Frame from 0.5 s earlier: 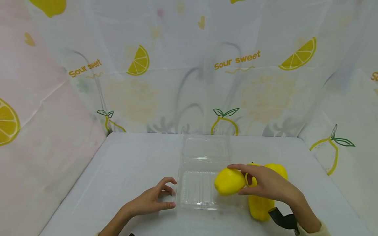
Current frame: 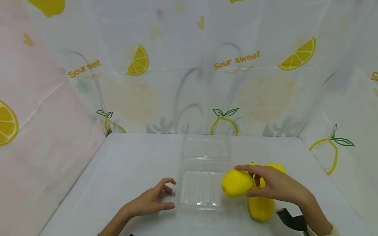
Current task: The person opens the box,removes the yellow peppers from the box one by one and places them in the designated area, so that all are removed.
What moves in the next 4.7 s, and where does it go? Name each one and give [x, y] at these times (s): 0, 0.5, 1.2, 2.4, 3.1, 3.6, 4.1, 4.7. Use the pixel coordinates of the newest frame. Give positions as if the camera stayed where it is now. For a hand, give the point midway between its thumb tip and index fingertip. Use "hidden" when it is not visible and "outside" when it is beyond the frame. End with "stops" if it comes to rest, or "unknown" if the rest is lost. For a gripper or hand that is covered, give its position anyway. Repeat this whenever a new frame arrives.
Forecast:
yellow bell pepper: [237, 183] [244, 184] [258, 186] [280, 193] [289, 198] [293, 199] [295, 203] [292, 210]
right hand: [238, 182] [245, 183] [259, 185] [282, 192] [290, 195] [294, 195] [296, 199] [293, 206]

